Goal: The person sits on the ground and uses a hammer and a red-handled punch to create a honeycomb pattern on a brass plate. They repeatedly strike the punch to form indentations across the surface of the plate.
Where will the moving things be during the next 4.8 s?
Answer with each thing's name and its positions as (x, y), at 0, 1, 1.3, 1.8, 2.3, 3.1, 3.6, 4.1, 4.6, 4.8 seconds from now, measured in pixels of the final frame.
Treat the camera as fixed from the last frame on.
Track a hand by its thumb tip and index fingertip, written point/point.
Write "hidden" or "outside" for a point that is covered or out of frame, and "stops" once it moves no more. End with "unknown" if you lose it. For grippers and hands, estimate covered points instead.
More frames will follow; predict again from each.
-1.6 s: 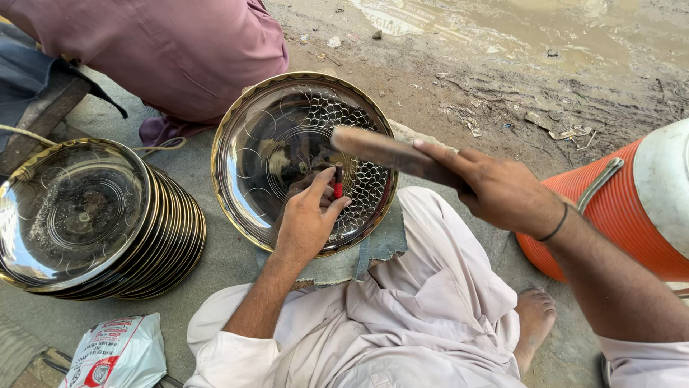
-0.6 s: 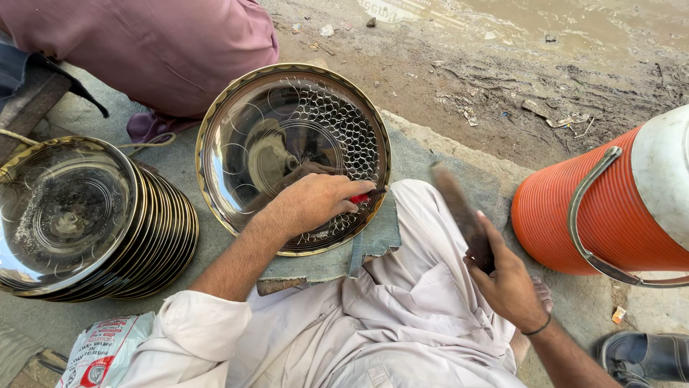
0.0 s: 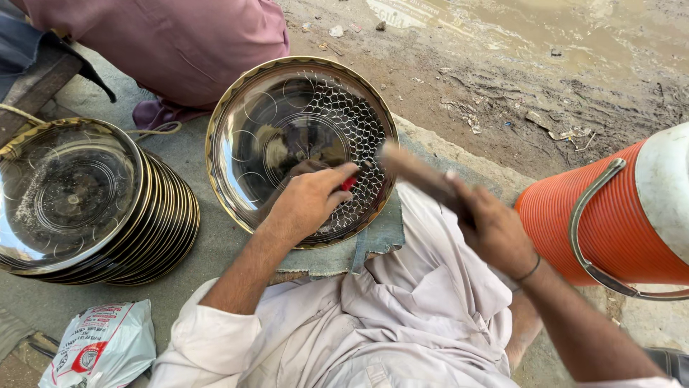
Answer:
dark wooden mallet stick: (450, 197) (397, 114) (454, 160) (461, 215) (453, 163) (512, 224) (599, 328) (537, 300) (476, 227) (479, 165)
red-handled metal punch: (350, 181) (302, 178) (329, 175) (359, 183) (338, 172) (296, 184) (286, 189) (266, 196) (339, 167) (337, 162)
left hand: (352, 194)/(354, 163) (316, 185)/(295, 164) (337, 187)/(326, 157) (350, 199)/(369, 168) (340, 183)/(342, 150) (313, 187)/(288, 168) (306, 192)/(279, 174) (287, 198)/(260, 179) (347, 183)/(339, 144) (343, 180)/(335, 141)
right hand: (454, 223)/(450, 174) (397, 127)/(337, 102) (454, 175)/(419, 115) (457, 251)/(473, 202) (445, 202)/(450, 150) (467, 274)/(484, 227) (574, 380)/(556, 335) (521, 292)/(518, 267) (470, 268)/(472, 203) (477, 219)/(487, 140)

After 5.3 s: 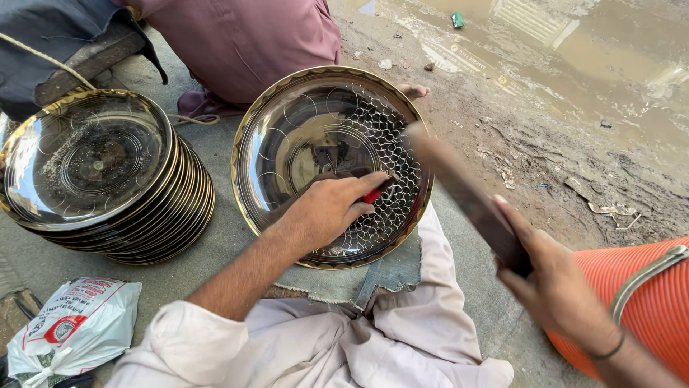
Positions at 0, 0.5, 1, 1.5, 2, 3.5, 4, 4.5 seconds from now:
dark wooden mallet stick: (490, 223) (476, 289) (480, 246) (448, 177) (486, 236) (466, 189) (427, 163) (467, 153)
red-handled metal punch: (376, 193) (388, 211) (377, 202) (332, 193) (373, 202) (350, 184) (301, 184) (327, 189)
left hand: (373, 209)/(385, 172) (378, 222)/(407, 206) (368, 219)/(388, 188) (346, 204)/(329, 176) (365, 219)/(384, 186) (354, 198)/(352, 161) (317, 194)/(298, 171) (335, 206)/(332, 168)
right hand: (491, 272)/(501, 196) (475, 333)/(496, 281) (493, 295)/(501, 236) (495, 207)/(448, 160) (482, 294)/(502, 221) (479, 225)/(472, 158) (459, 200)/(432, 136) (439, 201)/(481, 146)

